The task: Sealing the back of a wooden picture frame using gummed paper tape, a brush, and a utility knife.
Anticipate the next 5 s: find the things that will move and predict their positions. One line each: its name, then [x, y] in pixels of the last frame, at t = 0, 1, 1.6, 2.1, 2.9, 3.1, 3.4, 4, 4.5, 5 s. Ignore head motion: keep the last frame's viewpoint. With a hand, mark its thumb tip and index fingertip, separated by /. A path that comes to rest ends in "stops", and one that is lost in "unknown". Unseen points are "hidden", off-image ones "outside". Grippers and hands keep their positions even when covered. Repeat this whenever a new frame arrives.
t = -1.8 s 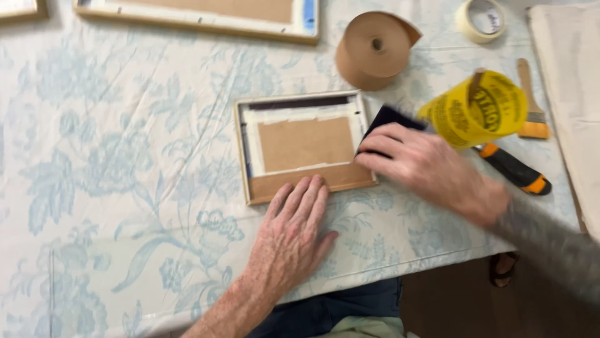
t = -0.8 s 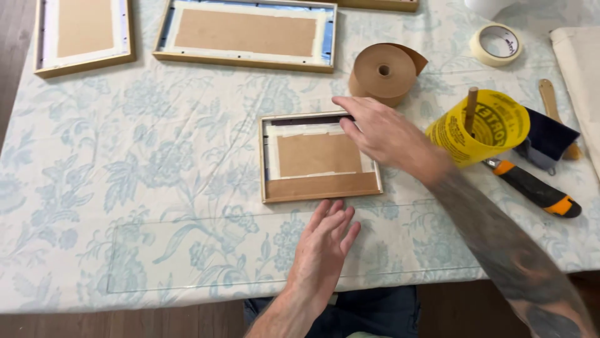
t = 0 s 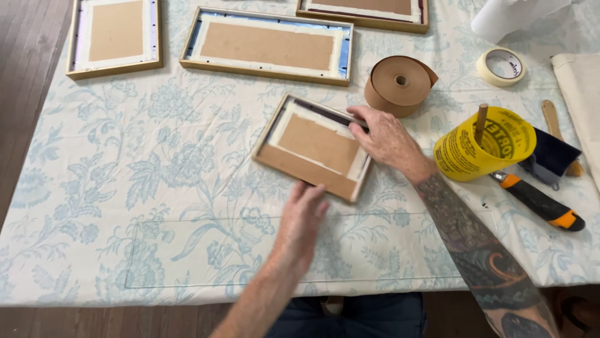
small wooden picture frame: [313, 147] [320, 150] [318, 155] [321, 158] [324, 164] [325, 161] [319, 162] [309, 159] stops
dark blue plastic scraper: [549, 157] [549, 157] [549, 157] [549, 157] [573, 134] [582, 137] [344, 137] [293, 140] [297, 147] [284, 156]
left hand: [325, 180]/[305, 172] [290, 116]/[301, 112] [277, 159]/[280, 139] [273, 158]/[281, 139] [279, 167]/[278, 136] [286, 192]/[273, 130] [282, 208]/[272, 133] [280, 209]/[268, 132] [280, 209]/[266, 130] [280, 209]/[258, 125]
right hand: [348, 123]/[345, 111] [341, 177]/[370, 139] [306, 151]/[296, 138] [314, 151]/[300, 140] [582, 142]/[582, 125] [515, 160]/[528, 130] [353, 157]/[337, 135] [307, 155]/[289, 141] [303, 160]/[288, 143] [294, 167]/[281, 153]

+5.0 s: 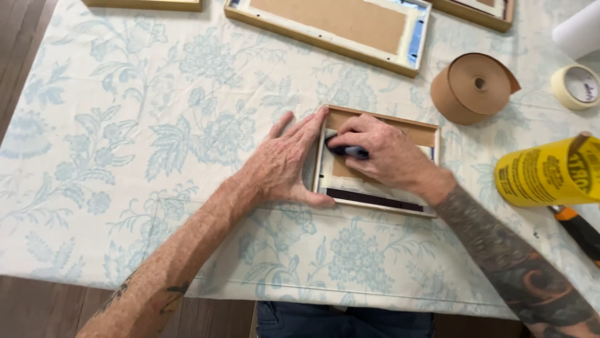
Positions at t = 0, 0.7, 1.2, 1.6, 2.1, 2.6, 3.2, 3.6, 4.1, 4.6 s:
small wooden picture frame: [377, 161] [383, 160] [382, 160] [385, 161] [383, 162] [386, 162] [383, 158] [380, 160] [383, 158] [390, 164]
dark blue plastic scraper: [345, 146] [401, 150] [363, 135] [442, 151] [433, 153] [456, 137] [421, 123] [351, 111] [404, 120] [505, 209]
left hand: [333, 207]/[324, 105] [332, 206]/[334, 118] [332, 205]/[333, 119] [333, 205]/[334, 119] [334, 205]/[332, 119] [335, 206]/[334, 120] [336, 205]/[329, 125] [334, 204]/[330, 129] [335, 205]/[333, 130] [344, 204]/[347, 135]
right hand: [351, 160]/[339, 141] [403, 163]/[391, 143] [370, 149]/[359, 129] [445, 164]/[437, 142] [432, 152]/[430, 143] [446, 146]/[450, 119] [417, 137]/[411, 117] [352, 124]/[341, 104] [406, 129]/[399, 117] [509, 214]/[507, 191]

